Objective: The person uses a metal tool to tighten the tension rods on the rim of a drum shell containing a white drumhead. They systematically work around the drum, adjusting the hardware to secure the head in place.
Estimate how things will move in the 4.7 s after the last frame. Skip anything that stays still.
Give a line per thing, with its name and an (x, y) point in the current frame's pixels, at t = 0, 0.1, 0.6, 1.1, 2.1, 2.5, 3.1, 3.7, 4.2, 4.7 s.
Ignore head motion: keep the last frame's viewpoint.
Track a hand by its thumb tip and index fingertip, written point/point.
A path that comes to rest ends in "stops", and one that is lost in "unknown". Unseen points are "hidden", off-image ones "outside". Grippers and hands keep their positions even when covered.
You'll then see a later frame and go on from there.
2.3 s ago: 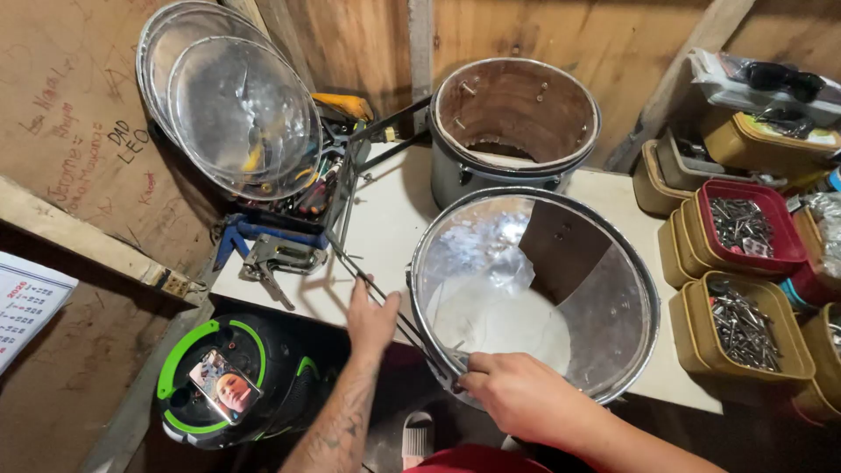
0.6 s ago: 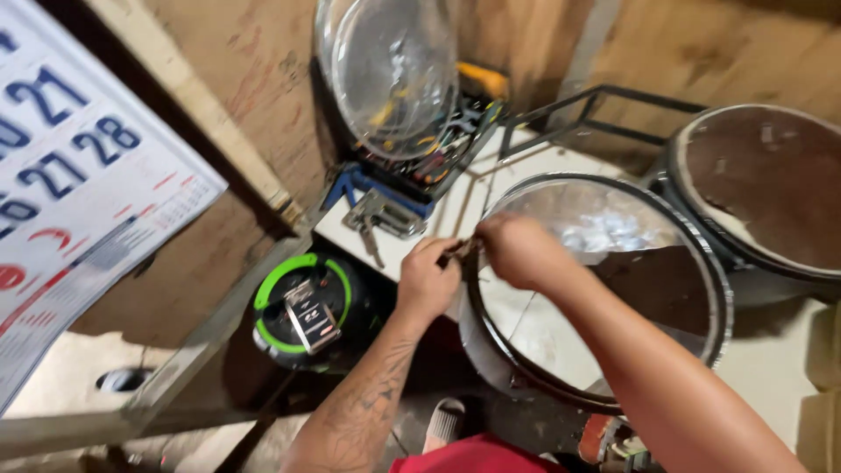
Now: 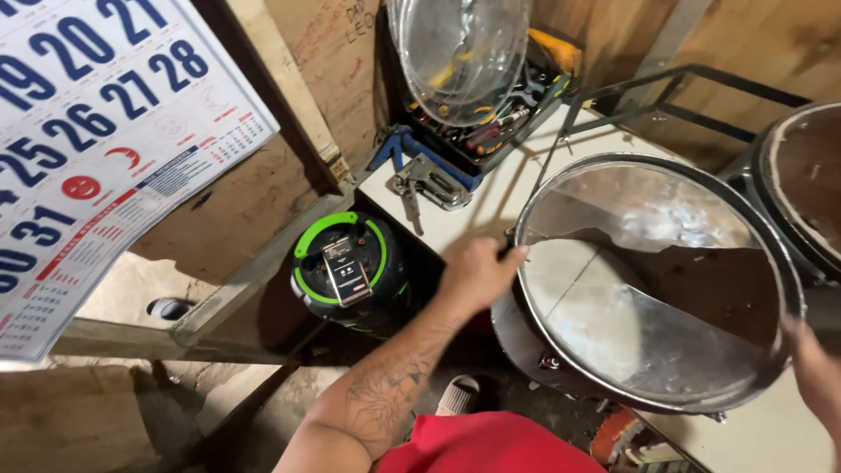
drum with torn clear head: (653, 282) (656, 284) (637, 277) (646, 268) (663, 267) (663, 267) (666, 267) (667, 270) (667, 271) (676, 273)
slim metal wrench: hidden hidden hidden hidden (515, 206) (517, 204) (516, 207) (513, 209) (547, 246) (593, 222)
left hand: (528, 250)/(510, 274) (524, 248)/(509, 268) (513, 236)/(498, 243) (514, 197)/(507, 197) (515, 205)/(520, 204) (514, 200)/(519, 204) (501, 208)/(514, 205) (501, 212)/(514, 208) (565, 315)/(545, 274) (615, 246)/(616, 235)
right hand: (791, 313)/(771, 314) (766, 338)/(764, 351) (753, 347)/(744, 373) (776, 330)/(794, 338) (701, 295)/(716, 291) (702, 294)/(716, 290) (703, 296)/(716, 292) stops

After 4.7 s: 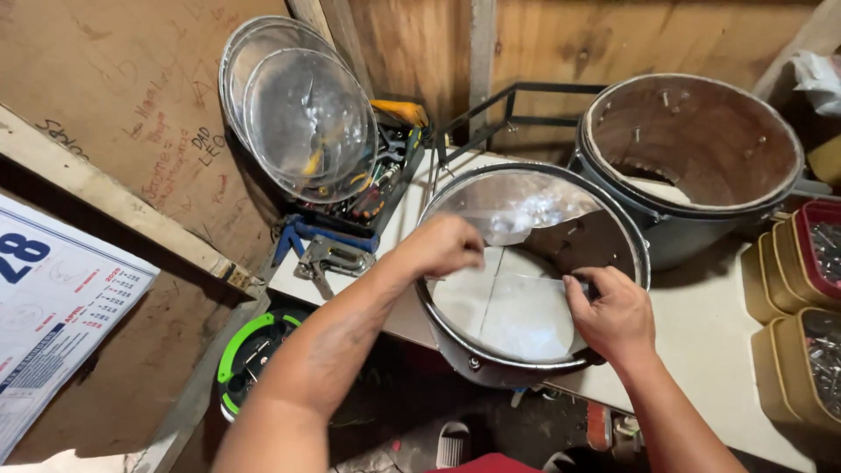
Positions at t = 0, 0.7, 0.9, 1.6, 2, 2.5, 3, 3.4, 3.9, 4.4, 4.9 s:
drum with torn clear head: (534, 269) (528, 264) (520, 263) (520, 268) (519, 266) (523, 268) (521, 267) (516, 267) (500, 261) (502, 267) (507, 267)
slim metal wrench: (460, 250) (366, 272) (395, 302) (414, 247) (396, 246) (387, 265) (423, 266) (418, 248) (443, 248) (447, 239) (428, 211)
left hand: (484, 263)/(483, 253) (344, 288)/(340, 287) (398, 333)/(389, 317) (404, 274)/(409, 264) (413, 269)/(415, 263) (411, 271)/(414, 263) (407, 276)/(417, 264) (403, 273)/(413, 263) (409, 252)/(412, 246) (412, 256)/(405, 252) (417, 242)/(410, 244)
right hand: (568, 279)/(575, 273) (566, 277)/(572, 271) (441, 286)/(454, 284) (432, 240)/(432, 237) (397, 232)/(399, 237) (371, 317)/(381, 307) (442, 292)/(435, 270) (449, 241)/(437, 230) (466, 262)/(476, 252) (463, 250)/(472, 222) (443, 199)/(452, 189)

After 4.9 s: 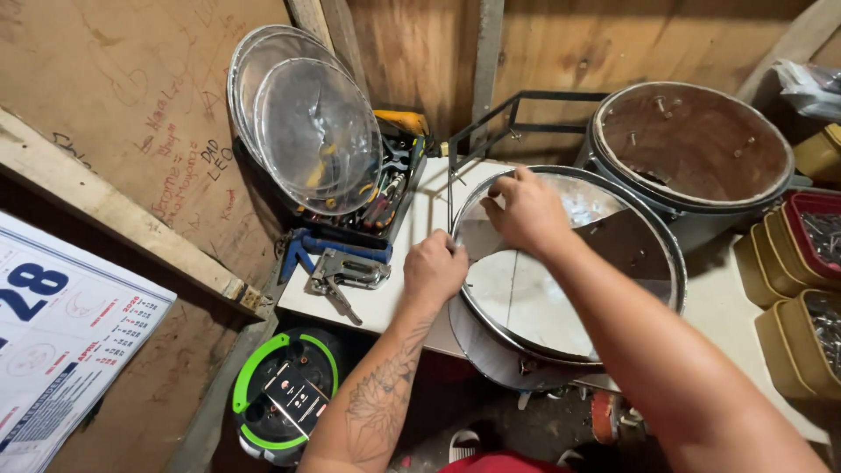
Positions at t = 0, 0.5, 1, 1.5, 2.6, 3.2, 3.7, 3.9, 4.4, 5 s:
drum with torn clear head: (568, 269) (570, 268) (568, 270) (568, 272) (575, 270) (610, 296) (625, 296) (635, 297) (613, 295) (612, 295)
slim metal wrench: (470, 218) (463, 258) (550, 276) (601, 309) (489, 377) (433, 319) (466, 347) (470, 330) (470, 313) (468, 301)
left hand: (463, 251)/(453, 253) (405, 251)/(407, 242) (442, 282)/(447, 272) (439, 283)/(449, 275) (476, 377)/(487, 360) (444, 334)/(440, 324) (478, 352)/(465, 338) (474, 338)/(471, 327) (474, 315)/(476, 306) (473, 305)/(478, 306)
right hand: (486, 205)/(494, 196) (467, 241)/(463, 242) (537, 241)/(536, 272) (596, 283)/(580, 303) (540, 373)/(536, 359) (634, 406)/(636, 397) (682, 387)/(683, 361) (678, 348)/(681, 336) (636, 319)/(637, 313) (633, 319)/(634, 313)

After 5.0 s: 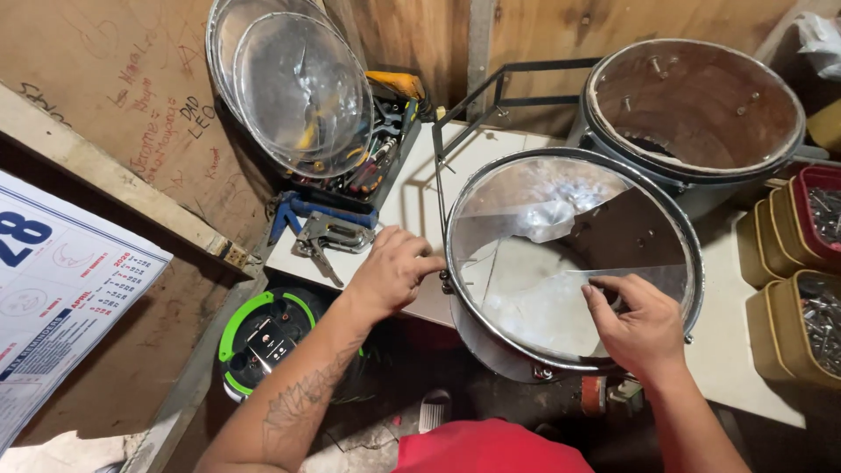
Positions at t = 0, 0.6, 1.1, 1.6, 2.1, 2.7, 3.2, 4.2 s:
slim metal wrench: (428, 263) (433, 270) (463, 313) (484, 281) (426, 207) (460, 309) (467, 272) hidden
left hand: (432, 267)/(438, 268) (424, 281)/(427, 284) (475, 335)/(484, 317) (501, 297)/(503, 283) (434, 220)/(431, 218) (484, 328)/(468, 343) (445, 305)/(444, 299) (445, 286)/(442, 280)
right hand: (589, 286)/(591, 280) (588, 289)/(591, 282) (590, 290)/(591, 284) (590, 289)/(592, 284) (582, 293)/(585, 286) (515, 300)/(513, 297) (479, 284)/(478, 277) (413, 314)/(402, 299)

